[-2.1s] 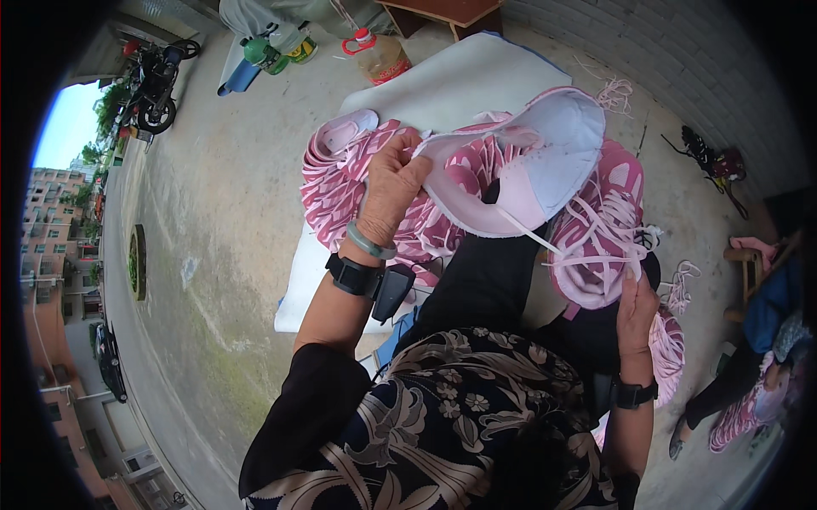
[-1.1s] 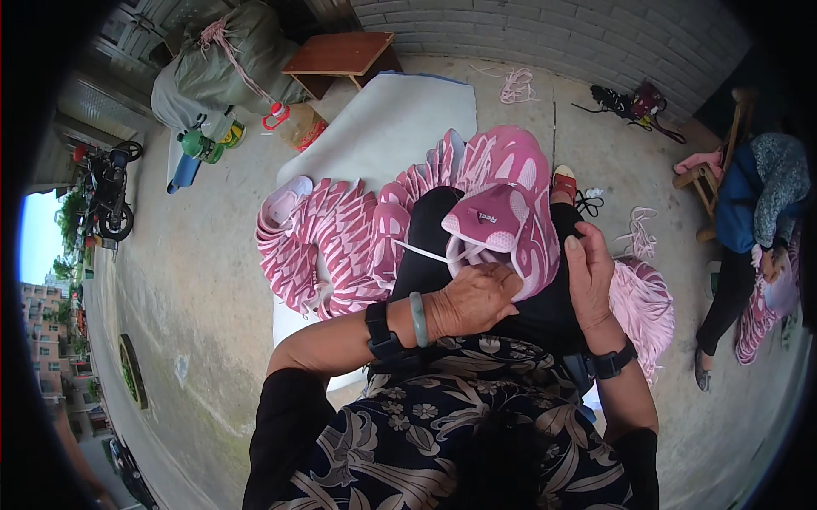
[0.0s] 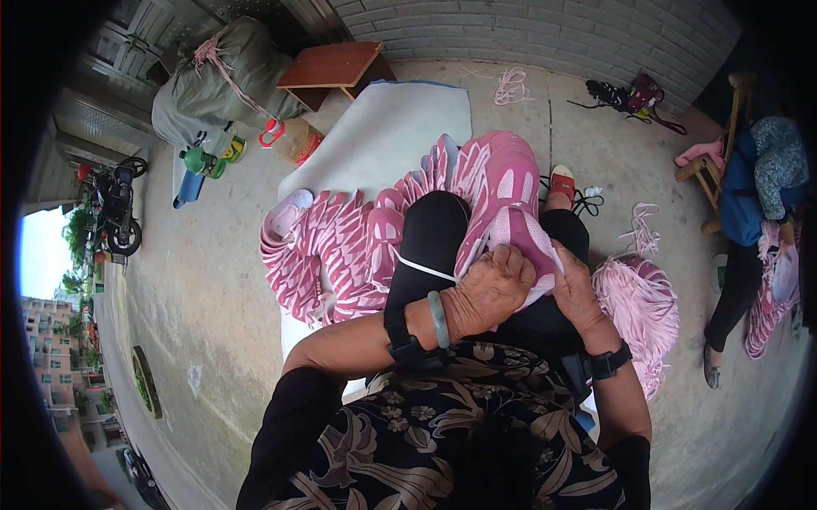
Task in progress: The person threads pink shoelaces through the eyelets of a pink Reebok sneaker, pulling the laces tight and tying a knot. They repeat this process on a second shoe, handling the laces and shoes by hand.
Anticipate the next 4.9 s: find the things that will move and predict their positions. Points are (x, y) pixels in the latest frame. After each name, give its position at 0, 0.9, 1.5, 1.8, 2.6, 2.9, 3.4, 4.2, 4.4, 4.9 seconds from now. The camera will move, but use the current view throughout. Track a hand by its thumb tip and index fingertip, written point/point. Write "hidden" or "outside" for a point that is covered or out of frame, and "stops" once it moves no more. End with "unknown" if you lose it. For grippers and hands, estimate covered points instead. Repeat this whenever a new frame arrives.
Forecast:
pink shoelace: hidden hidden hidden (606, 287) (593, 251) (602, 221) (553, 230) (546, 226) (532, 209) (522, 210)
left hand: (512, 287)/(520, 261) (511, 285)/(515, 266) (513, 287)/(522, 269) (512, 289)/(523, 267) (521, 292)/(524, 250) (594, 250)/(601, 244) (519, 200)/(519, 202) (515, 219)/(511, 219) (534, 208)/(527, 205) (509, 218)/(503, 208)
right hand: (552, 264)/(550, 238) (585, 258)/(582, 246) (603, 281)/(604, 280) (610, 285)/(610, 286) (590, 247)/(591, 251) (634, 209)/(638, 215) (648, 235)/(654, 224) (603, 215)/(609, 215) (538, 207)/(533, 196) (540, 215)/(543, 216)

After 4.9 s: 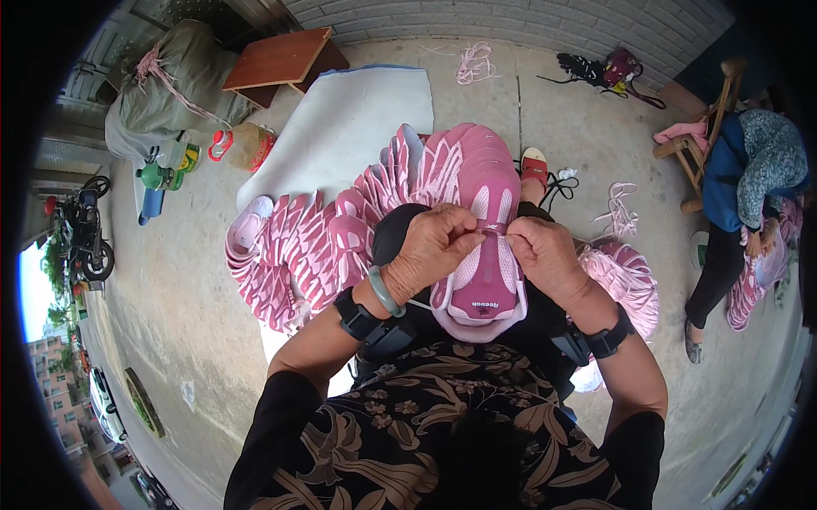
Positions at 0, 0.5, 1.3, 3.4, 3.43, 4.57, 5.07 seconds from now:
pink shoelace: (493, 229) (487, 230) (491, 236) hidden hidden (400, 299) (485, 238)
left hand: (478, 239)/(471, 229) (479, 246)/(470, 235) (475, 240)/(473, 221) (335, 178)/(335, 177) (304, 176)/(304, 176) unknown
right hand: (513, 235)/(517, 236) (507, 236)/(512, 234) (504, 239)/(508, 237) (553, 218)/(554, 215) (542, 215)/(542, 212) (655, 137)/(649, 132) (714, 233)/(710, 228)

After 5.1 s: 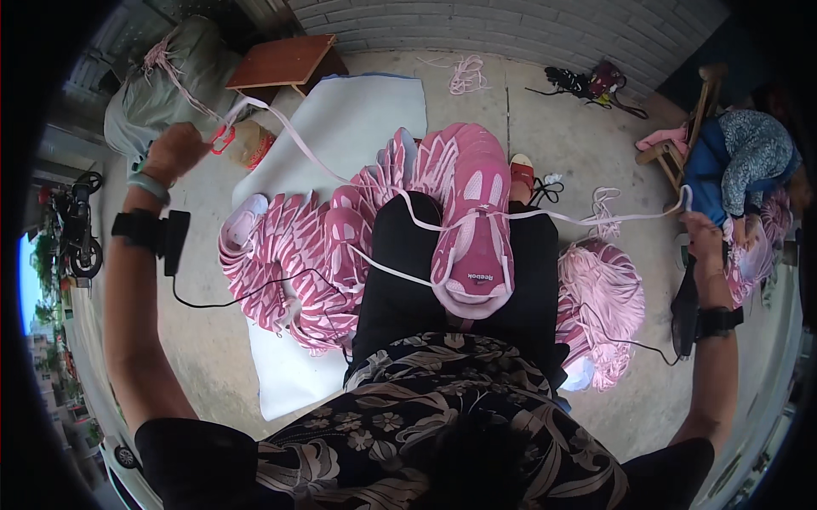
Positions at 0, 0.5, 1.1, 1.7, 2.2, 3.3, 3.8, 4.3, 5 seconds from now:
pink shoelace: (483, 214) (496, 215) (499, 214) (476, 211) (448, 198) (454, 211) (465, 207) stops
left hand: (204, 148)/(193, 149) (482, 242)/(486, 224) (483, 239)/(489, 219) (432, 224)/(437, 215) (428, 212)/(423, 209) (437, 196)/(446, 202) (459, 205)/(456, 204) (454, 196)/(450, 191) (464, 210)/(466, 207)
right hand: (696, 222)/(692, 218) (519, 223)/(513, 222) (504, 217)/(501, 216) (509, 217)/(516, 213) (476, 192)/(465, 186) (489, 243)/(484, 223) (484, 255)/(482, 218) (483, 225)/(484, 202) (480, 215)/(481, 208)

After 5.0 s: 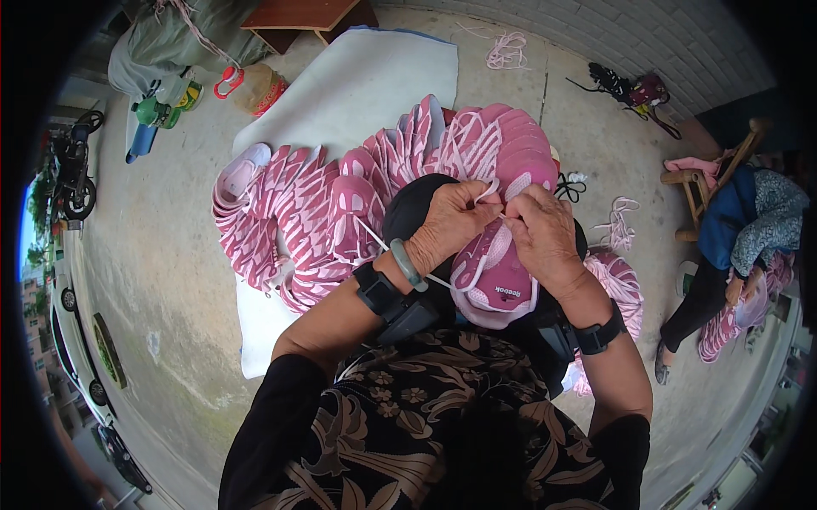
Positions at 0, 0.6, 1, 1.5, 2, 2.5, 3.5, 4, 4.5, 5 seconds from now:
pink Reebok sneaker upper: (503, 250) (501, 246) (503, 245) (503, 248) (511, 251) (527, 210) (508, 256) (500, 263) (504, 268) (507, 268)
pink shoelace: (498, 210) (501, 202) (501, 203) (520, 214) hidden hidden (501, 221) (508, 225) (500, 233) (481, 237)
left hand: (495, 208)/(497, 205) (486, 197)/(485, 187) (491, 201)/(491, 186) (512, 216)/(499, 187) (531, 231)/(527, 225) (538, 207)/(533, 200) (483, 220)/(505, 213) (486, 227)/(502, 203) (481, 226)/(502, 208) (485, 220)/(501, 220)
right hand: (514, 219)/(518, 213) (524, 213)/(529, 209) (525, 212)/(526, 203) (534, 222)/(530, 211) (526, 211)/(531, 196) (530, 196)/(535, 190) (512, 230)/(527, 222) (502, 227)/(524, 218) (507, 238)/(522, 224) (506, 227)/(507, 219)

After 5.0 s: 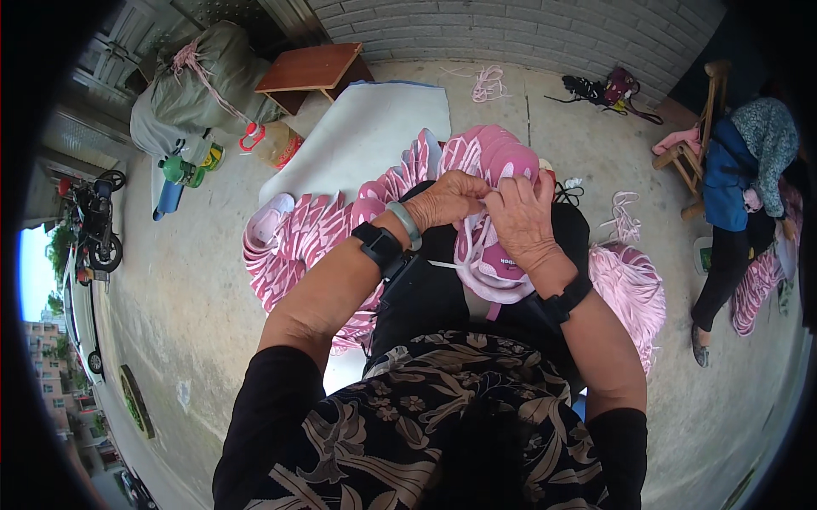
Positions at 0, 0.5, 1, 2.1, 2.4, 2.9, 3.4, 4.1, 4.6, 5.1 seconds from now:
pink Reebok sneaker upper: (500, 236) (499, 237) (500, 242) (495, 229) (495, 231) (495, 237) (490, 233) (502, 230) (518, 216) (525, 215)
pink shoelace: (477, 223) (517, 222) (531, 239) (497, 206) (516, 223) (520, 236) (506, 210) hidden hidden hidden
left hand: (478, 209)/(493, 207) (481, 216)/(488, 192) (489, 223)/(488, 206) (445, 157)/(462, 169) (480, 190)/(483, 189) (483, 216)/(488, 197) (478, 186)/(479, 176) (510, 203)/(511, 197) (523, 191)/(523, 184) (534, 183)/(533, 176)
right hand: (496, 208)/(495, 201) (581, 260)/(583, 273) (608, 346)/(608, 357) (555, 262)/(556, 263) (607, 338)/(605, 340) (604, 376)/(605, 374) (520, 212)/(533, 209) (555, 245)/(553, 255) (541, 245)/(554, 245) (538, 245)/(547, 245)

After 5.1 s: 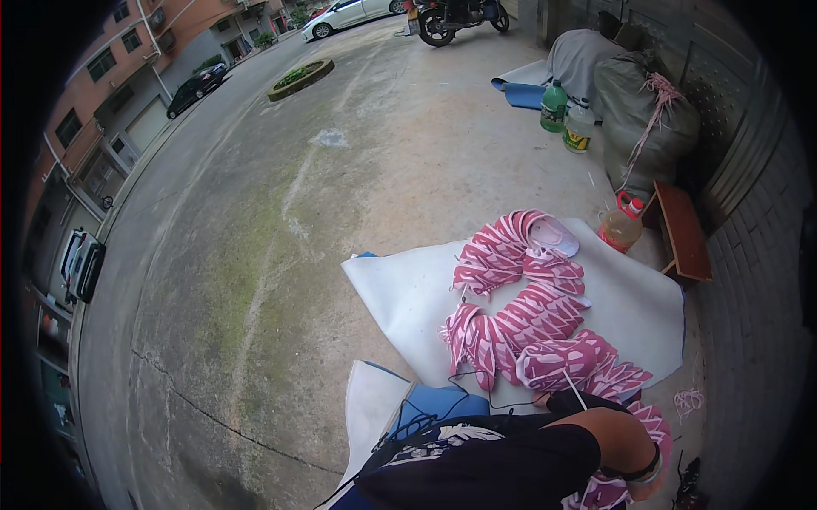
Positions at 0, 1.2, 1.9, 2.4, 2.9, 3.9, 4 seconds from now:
pink Reebok sneaker upper: (613, 491) (617, 493) (619, 487) (614, 486) (619, 484) (638, 471) (638, 473)
left hand: (635, 488)/(639, 485) (636, 485)/(640, 484) (653, 460)/(644, 464) (653, 455)/(643, 459) (636, 473)/(650, 468) (623, 501)/(662, 476) (623, 501)/(662, 477)
right hand: (593, 507)/outside (591, 508)/(595, 506) outside outside outside/(628, 509) (621, 499)/(622, 502) (622, 499)/(623, 502)

